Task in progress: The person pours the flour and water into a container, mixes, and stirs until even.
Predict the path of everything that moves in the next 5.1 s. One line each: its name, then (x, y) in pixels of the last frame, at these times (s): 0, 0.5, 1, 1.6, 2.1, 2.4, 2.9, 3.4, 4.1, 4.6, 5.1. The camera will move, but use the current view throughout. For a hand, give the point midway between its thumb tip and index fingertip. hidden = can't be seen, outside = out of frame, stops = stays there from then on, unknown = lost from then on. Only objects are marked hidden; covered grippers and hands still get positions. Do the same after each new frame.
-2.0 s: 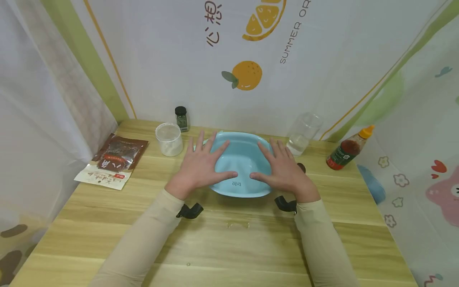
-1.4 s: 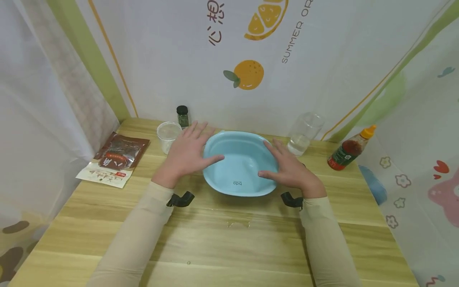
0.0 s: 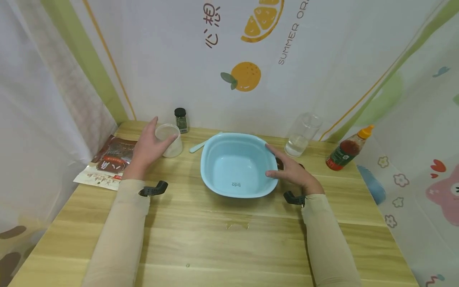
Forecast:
clear plastic flour jar: (169, 140) (169, 140) (171, 140) (171, 140) (173, 137) (176, 132) (189, 128) (201, 129) (212, 133) (219, 136) (227, 137)
left hand: (165, 124) (165, 130) (167, 134) (170, 138) (172, 134) (175, 129) (189, 127) (200, 129) (208, 134) (216, 136) (224, 137)

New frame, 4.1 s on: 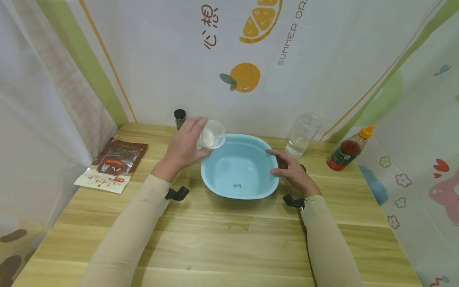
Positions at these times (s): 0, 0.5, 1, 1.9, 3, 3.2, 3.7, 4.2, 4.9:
clear plastic flour jar: (211, 135) (218, 137) (226, 138) (231, 142) (233, 141) stops
left hand: (208, 135) (216, 137) (223, 138) (234, 147) (236, 147) (237, 146) stops

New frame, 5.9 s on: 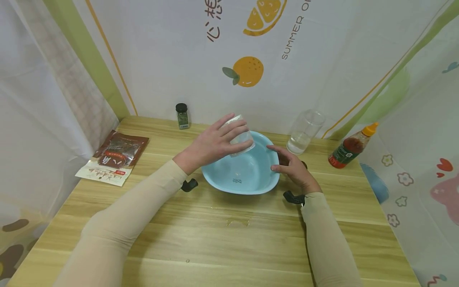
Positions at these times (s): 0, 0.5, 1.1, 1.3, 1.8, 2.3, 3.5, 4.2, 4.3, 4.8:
clear plastic flour jar: (239, 136) (240, 136) (239, 136) (238, 137) (238, 138) (239, 138) (234, 137) (221, 131) (217, 130) (193, 125)
left hand: (241, 140) (242, 142) (243, 143) (242, 143) (241, 144) (242, 144) (237, 143) (220, 130) (215, 128) (195, 125)

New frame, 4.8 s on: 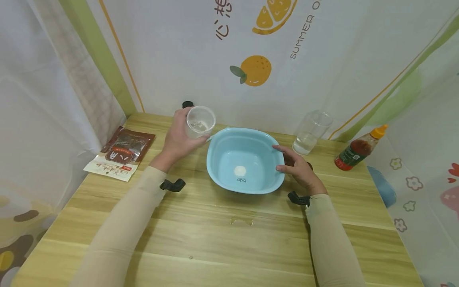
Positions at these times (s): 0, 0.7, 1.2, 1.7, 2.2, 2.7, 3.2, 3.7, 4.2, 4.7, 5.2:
clear plastic flour jar: (200, 123) (179, 127) (176, 133) stops
left hand: (201, 123) (178, 123) (175, 129) (174, 131) (170, 125) (174, 117) (184, 121) (197, 127) (212, 143) (215, 150) (216, 151)
right hand: (275, 157) (275, 157) (275, 157) (275, 157) (275, 157) (275, 157) (284, 150) (301, 143) (313, 141) (323, 139) (327, 134)

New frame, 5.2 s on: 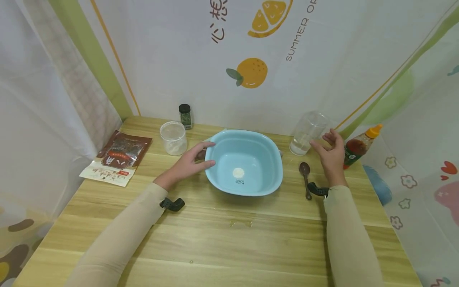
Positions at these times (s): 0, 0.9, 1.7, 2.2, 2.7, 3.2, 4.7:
tall clear drinking glass: (308, 133) (309, 133) (309, 133) (308, 133) (309, 132) (306, 129) (287, 138)
right hand: (323, 134) (314, 127) (308, 131) (307, 130) (307, 131) (302, 126) (287, 140)

